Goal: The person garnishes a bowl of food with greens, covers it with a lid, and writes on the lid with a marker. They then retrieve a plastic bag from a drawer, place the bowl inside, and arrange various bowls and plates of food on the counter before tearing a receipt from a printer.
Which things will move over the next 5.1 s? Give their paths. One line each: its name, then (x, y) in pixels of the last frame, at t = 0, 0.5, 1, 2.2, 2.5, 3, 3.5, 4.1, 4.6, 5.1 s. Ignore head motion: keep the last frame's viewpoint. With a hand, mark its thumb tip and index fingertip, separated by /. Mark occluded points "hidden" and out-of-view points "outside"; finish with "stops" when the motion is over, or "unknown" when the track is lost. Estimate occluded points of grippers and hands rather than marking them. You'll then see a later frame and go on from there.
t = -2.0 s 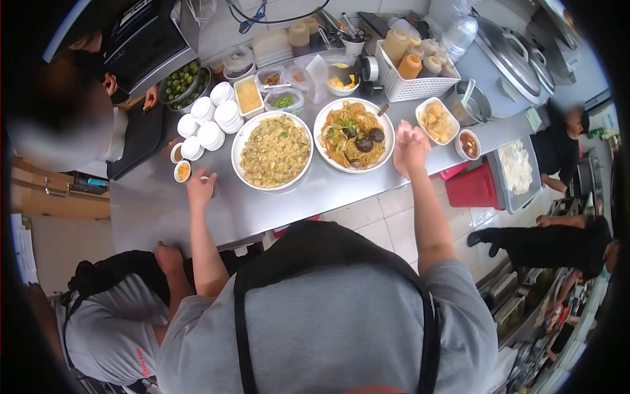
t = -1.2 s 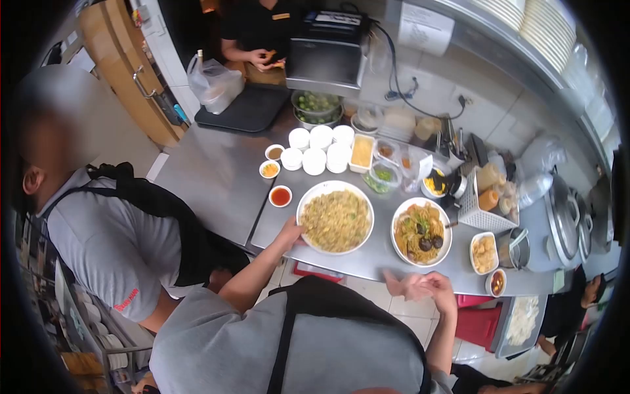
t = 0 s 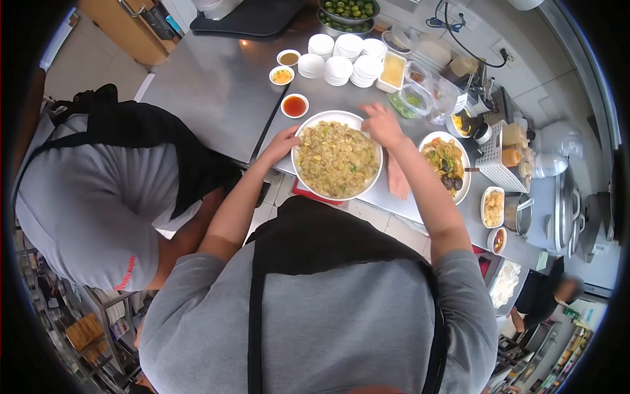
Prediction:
large white bowl of fried rice: (338, 157) (336, 156) (338, 156) (338, 156) (358, 138) (373, 122) stops
square white dish of fried dumplings: (492, 207) (492, 207) (492, 207) (492, 207) (492, 207) (492, 207) (492, 207) (493, 208) (488, 211) (480, 226)
pink wiping cloth: (397, 175) (397, 165) (358, 112) (392, 180) (425, 236) (439, 217) (475, 197) (478, 272) (483, 238) (492, 200)
left hand: (300, 138)/(307, 122) (301, 138)/(308, 124) (303, 136)/(310, 125) (304, 140)/(312, 131) (325, 134)/(328, 124) (339, 139)/(340, 138) (451, 220)/(447, 221) (488, 202)/(488, 196) (485, 195)/(487, 190) (479, 210)/(483, 203)
right hand: (374, 123)/(358, 121) (397, 130)/(395, 127) (361, 116)/(361, 115) (392, 187)/(391, 172) (435, 235)/(436, 224) (438, 230)/(443, 215) (468, 204)/(473, 190) (483, 271)/(482, 266) (500, 220)/(500, 219) (492, 205)/(492, 201)

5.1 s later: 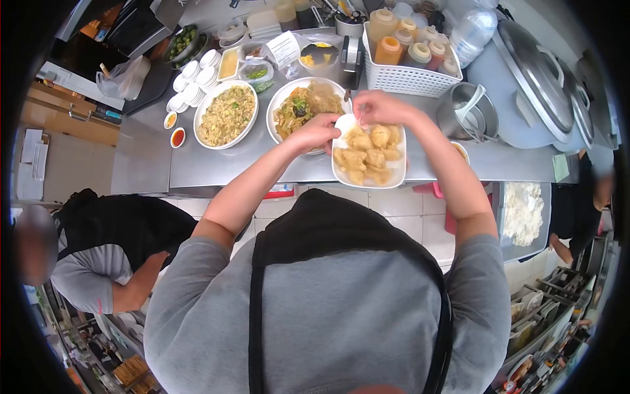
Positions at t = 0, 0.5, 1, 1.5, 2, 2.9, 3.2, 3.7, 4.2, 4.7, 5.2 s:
square white dish of fried dumplings: (369, 152) (369, 152) (357, 148) (328, 141) (338, 145) (362, 152) (277, 135) (180, 171) (185, 162) stops
pink wiping cloth: (358, 111) (370, 116) (401, 137) (372, 170) (415, 129) (360, 202) (382, 191) (407, 164) (402, 167) stops
left hand: (339, 132)/(353, 122) (339, 133)/(353, 123) (329, 132)/(340, 122) (296, 135)/(304, 120) (306, 137)/(314, 124) (324, 146)/(336, 135) (240, 145)/(247, 130) (168, 188)/(168, 183) (162, 144)/(156, 148) (178, 132)/(173, 135) (177, 127)/(169, 130)
right hand: (363, 117)/(361, 112) (379, 115)/(377, 107) (410, 105)/(407, 103) (377, 151)/(374, 135) (402, 120)/(421, 109) (368, 158)/(353, 156) (394, 143)/(388, 151) (378, 133)/(389, 119) (379, 131)/(391, 121) (382, 131)/(392, 121) (383, 136)/(396, 124)

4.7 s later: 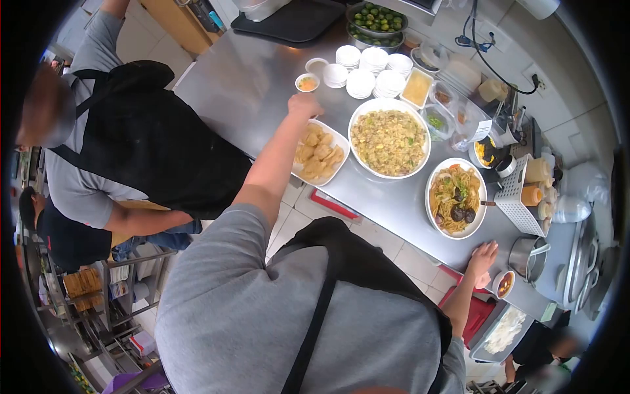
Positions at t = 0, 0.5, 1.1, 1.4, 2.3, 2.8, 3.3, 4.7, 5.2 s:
small white bowl of dark sauce with chunks: (504, 285) (504, 285) (504, 285) (504, 285) (501, 264) (494, 246) (494, 246) (499, 236) (498, 233)
pink wiping cloth: (481, 276) (481, 271) (480, 260) (479, 266) (490, 292) (496, 272) (493, 277) (501, 303) (491, 277)
small white cup of red sauce: (302, 107) (293, 102) (300, 102) (295, 96) stops
left hand: (322, 111)/(309, 105) (313, 97)/(298, 92) (340, 96)/(326, 80) (483, 228)/(490, 206) (496, 279)/(519, 257) (489, 260)/(514, 236) (484, 256)/(515, 246) (499, 250)/(519, 228) (501, 241)/(512, 222)
right hand: (486, 242)/(495, 238) (482, 243)/(495, 241) (496, 242)/(508, 241) (486, 245)/(498, 239) (507, 283)/(505, 276) (507, 250)/(507, 245) (511, 254)/(510, 246) (523, 299)/(519, 293) (488, 284)/(492, 280)

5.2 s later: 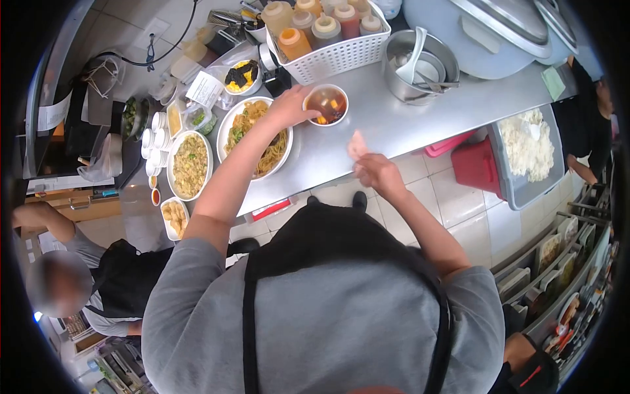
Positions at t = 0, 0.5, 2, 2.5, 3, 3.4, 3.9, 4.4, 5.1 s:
small white bowl of dark sauce with chunks: (326, 104) (329, 106) (333, 111) (342, 114) (342, 117) (326, 110) (329, 106) (343, 114) (301, 137)
pink wiping cloth: (358, 150) (361, 94) (396, 133) (374, 139) (351, 146) (376, 124) (307, 165) (347, 141) (364, 106)
left hand: (318, 112)/(313, 84) (323, 126)/(335, 77) (331, 135)/(334, 88) (340, 138)/(346, 79) (334, 144)/(344, 87) (320, 130)/(322, 79) (324, 128)/(328, 76) (347, 140)/(352, 85) (299, 158)/(305, 105)
right hand: (367, 158)/(365, 150) (354, 85)/(369, 75) (399, 120)/(389, 116) (352, 88)/(337, 85) (357, 123)/(341, 126) (359, 126)/(366, 105) (309, 184)/(302, 181) (352, 99)/(334, 97) (368, 80)/(357, 85)

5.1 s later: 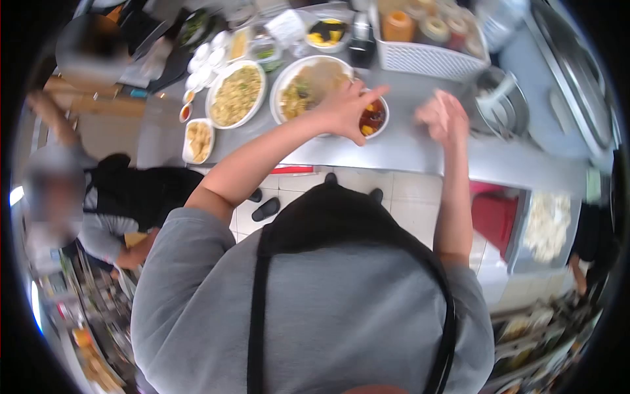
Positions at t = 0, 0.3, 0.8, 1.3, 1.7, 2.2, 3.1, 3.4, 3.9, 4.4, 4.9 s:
large white bowl of fried rice: (236, 95) (236, 95) (236, 95) (236, 95) (236, 95) (236, 95) (236, 95) (236, 95) (222, 119) (162, 150) (150, 135)
round white plate of noodles with mushrooms: (311, 91) (311, 91) (311, 91) (311, 91) (311, 91) (311, 91) (311, 91) (311, 91) (312, 98) (258, 119) (166, 140)
square white dish of fried dumplings: (199, 141) (199, 141) (199, 141) (199, 141) (199, 141) (186, 140) (163, 94) stops
small white bowl of dark sauce with chunks: (369, 115) (282, 94) (160, 108) (174, 101) (178, 78) stops
pink wiping cloth: (433, 115) (431, 119) (408, 113) stops
left hand: (360, 134)/(388, 88) (281, 116)/(280, 61) (167, 109)/(152, 93) (178, 100)/(166, 95) (162, 111)/(166, 111) (178, 156)/(183, 149) (165, 112)/(167, 110) (199, 122)/(209, 119) (205, 142)/(213, 137) (159, 173)/(163, 168) (152, 148)/(155, 145)
right hand: (451, 95)/(439, 94) (446, 95)/(437, 108) (403, 95)/(410, 92) (356, 115)/(367, 113) (333, 80)/(341, 75) (322, 59)/(326, 55) (313, 131)/(319, 127) (317, 141)/(330, 138) (317, 128)/(324, 122) (268, 146)/(281, 134) (172, 144)/(180, 136)

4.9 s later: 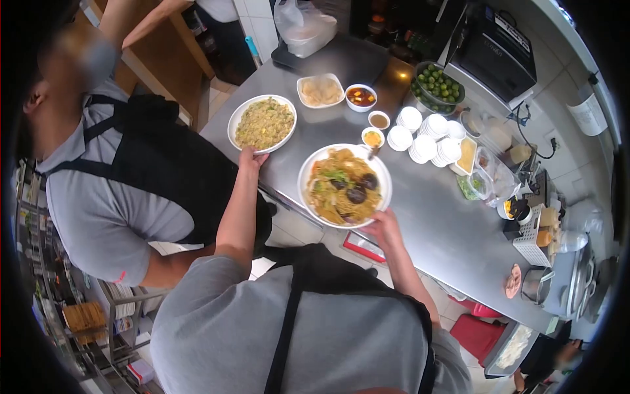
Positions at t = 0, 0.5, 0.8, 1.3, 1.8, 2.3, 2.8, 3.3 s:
round white plate of noodles with mushrooms: (345, 185) (312, 146) stops
left hand: (255, 145)/(257, 142) (244, 133)/(240, 129) (243, 131)/(239, 130) (278, 124)/(265, 119) (546, 125)/(548, 117) (578, 108)/(575, 107) (585, 115)/(583, 108) (578, 117)/(577, 114)
right hand: (372, 211)/(371, 199) (330, 168)/(331, 166) (374, 201)/(376, 192) (474, 250)/(473, 245) (594, 194)/(605, 187) unknown

